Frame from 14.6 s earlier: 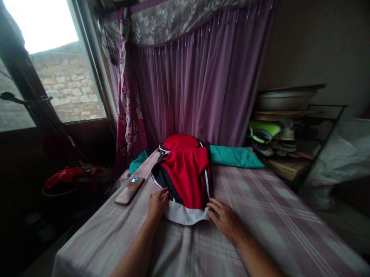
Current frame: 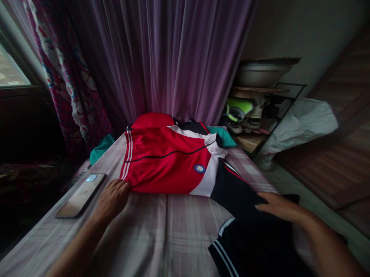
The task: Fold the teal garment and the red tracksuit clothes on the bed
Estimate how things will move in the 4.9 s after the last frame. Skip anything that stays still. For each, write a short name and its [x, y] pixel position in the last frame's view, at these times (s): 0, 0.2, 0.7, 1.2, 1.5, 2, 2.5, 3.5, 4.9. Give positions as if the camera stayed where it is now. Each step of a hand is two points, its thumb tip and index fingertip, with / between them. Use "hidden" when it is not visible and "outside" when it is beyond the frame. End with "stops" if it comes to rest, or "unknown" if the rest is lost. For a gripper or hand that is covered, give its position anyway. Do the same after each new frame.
red tracksuit jacket with navy sleeves: [173, 163] [171, 172] [166, 178] [167, 178] [172, 171] [173, 169] [172, 167] [174, 184] [175, 180]
left hand: [129, 189]/[133, 190] [123, 197]/[126, 200] unknown
right hand: [254, 207]/[252, 202] [255, 211]/[255, 208] [212, 146]/[219, 149] [211, 144]/[213, 148] [213, 138]/[213, 137] [230, 168]/[233, 170] [242, 186]/[245, 191] [239, 176]/[242, 179] [180, 141]/[179, 140]

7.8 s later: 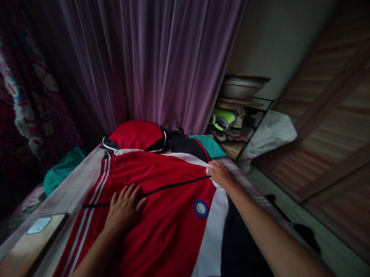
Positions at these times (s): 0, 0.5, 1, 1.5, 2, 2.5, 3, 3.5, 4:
red tracksuit jacket with navy sleeves: [165, 200] [165, 202] [169, 199] [171, 217] [170, 218] [167, 209] [170, 210] [165, 205] [167, 205]
left hand: [143, 199]/[139, 187] [141, 205]/[142, 194] [148, 256]/[150, 234] outside/[129, 276] outside outside/[95, 259] [93, 253]/[98, 238] [95, 248]/[98, 238] [95, 248]/[97, 237]
right hand: [209, 169]/[208, 165] [235, 191]/[237, 195] [249, 219]/[251, 221] outside/[213, 264] [225, 272]/outside [249, 241]/[244, 238] [291, 270]/[295, 264] [233, 195]/[228, 183] [263, 253]/[260, 250]

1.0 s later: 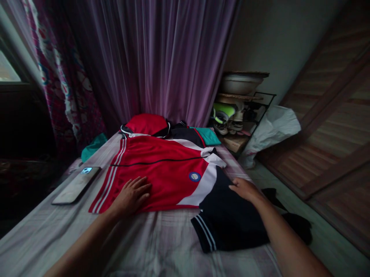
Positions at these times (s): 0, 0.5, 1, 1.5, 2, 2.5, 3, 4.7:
left hand: [149, 193]/[151, 185] [135, 208]/[137, 201] [112, 210]/[123, 209] [112, 197]/[118, 191] [116, 188]/[119, 183] [118, 185]/[119, 184] [118, 185]/[118, 183] [105, 170]/[104, 171]
right hand: [228, 186]/[230, 188] [195, 210]/[191, 203] [199, 207]/[192, 212] [218, 191]/[217, 192] [246, 211]/[252, 211] [211, 162]/[211, 156] [229, 201]/[229, 201] [229, 172]/[230, 176]

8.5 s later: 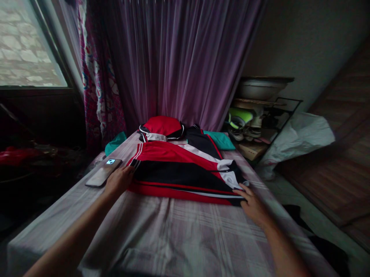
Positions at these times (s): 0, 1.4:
left hand: [132, 172]/[134, 171] [166, 181]/[166, 172]
right hand: [243, 201]/[232, 191] [217, 187]/[216, 178]

